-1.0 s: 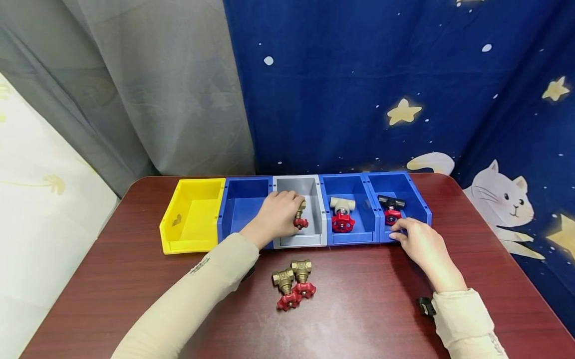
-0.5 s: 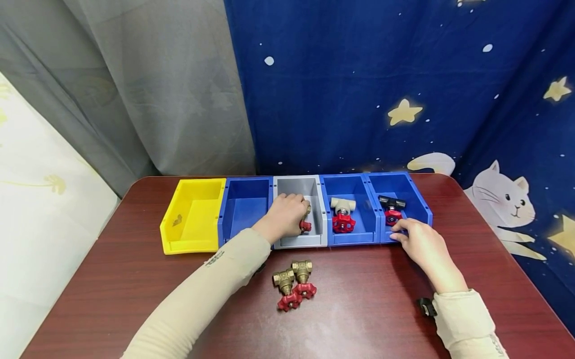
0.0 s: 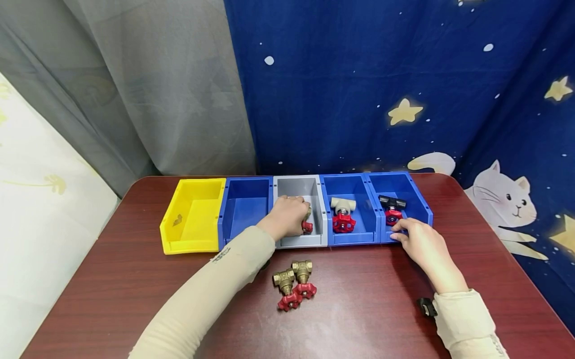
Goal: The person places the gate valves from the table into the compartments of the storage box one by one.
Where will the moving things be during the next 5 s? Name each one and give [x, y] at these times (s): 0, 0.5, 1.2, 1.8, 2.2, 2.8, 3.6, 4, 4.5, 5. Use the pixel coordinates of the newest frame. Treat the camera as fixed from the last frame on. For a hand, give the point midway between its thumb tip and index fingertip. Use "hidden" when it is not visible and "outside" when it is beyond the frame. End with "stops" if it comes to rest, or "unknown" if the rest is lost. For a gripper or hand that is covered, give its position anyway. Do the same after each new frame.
left hand: [297, 223] [296, 226] [298, 225] [300, 221] [296, 229] [288, 243] [285, 265] [289, 277] [289, 284] [289, 288]

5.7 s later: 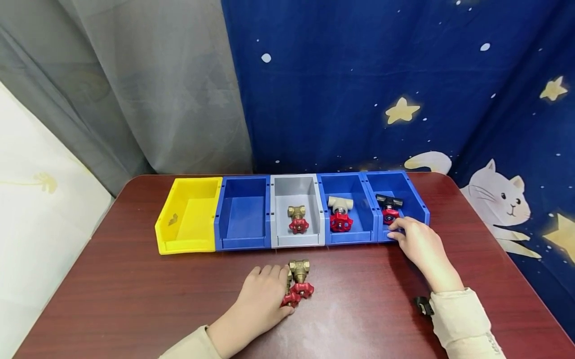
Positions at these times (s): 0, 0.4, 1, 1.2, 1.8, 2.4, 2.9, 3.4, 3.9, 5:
brass gate valve with red handwheel: [288, 288] [287, 289] [286, 291] [284, 291] [278, 288] [268, 282] [265, 277] [255, 268] [255, 256] [251, 224]
left hand: [285, 290] [284, 291] [284, 292] [283, 291] [278, 287] [270, 280] [266, 275] [255, 265] [255, 253] [249, 223]

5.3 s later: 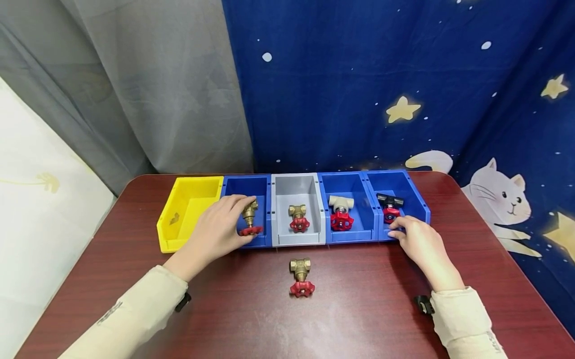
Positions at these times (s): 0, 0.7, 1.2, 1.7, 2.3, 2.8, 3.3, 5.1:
left hand: [249, 217] [250, 214] [252, 213] [254, 212] [254, 212] [253, 212] [253, 211] [265, 214]

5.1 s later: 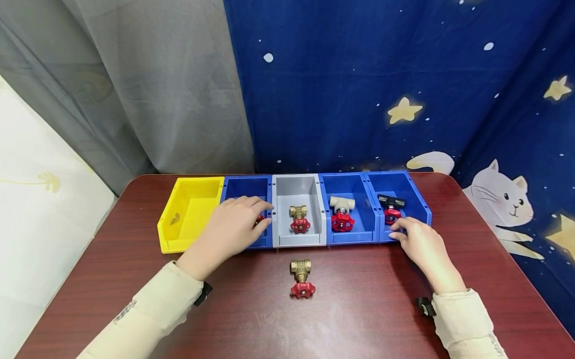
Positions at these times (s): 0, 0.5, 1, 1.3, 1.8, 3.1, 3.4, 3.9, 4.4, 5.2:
left hand: [266, 214] [277, 228] [286, 243] [290, 251] [297, 262] [307, 276] [308, 279] stops

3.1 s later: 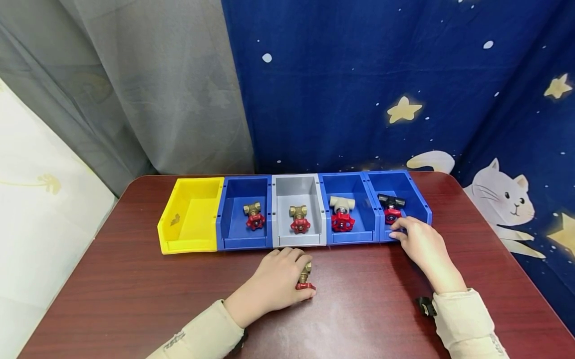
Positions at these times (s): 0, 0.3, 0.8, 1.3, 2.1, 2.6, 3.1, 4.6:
brass gate valve with red handwheel: [304, 278] [305, 279] [306, 280] [306, 280] [306, 280] [306, 285] [299, 284] [256, 273]
left hand: [308, 276] [308, 279] [307, 281] [306, 281] [305, 282] [308, 284] [303, 282] [258, 269]

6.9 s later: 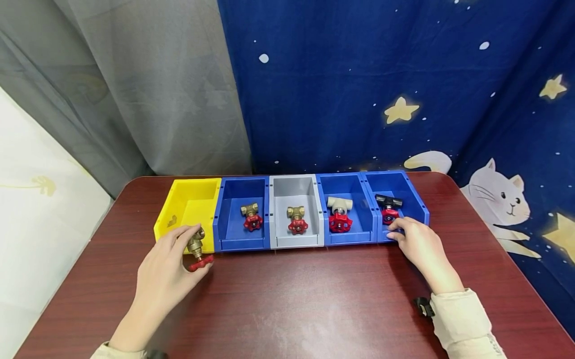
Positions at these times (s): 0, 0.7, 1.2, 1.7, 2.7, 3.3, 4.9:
brass gate valve with red handwheel: [198, 250] [188, 242] [188, 233] [187, 225] [191, 218] [195, 216] [202, 216]
left hand: [199, 247] [189, 238] [187, 229] [186, 223] [189, 216] [196, 215] [203, 219]

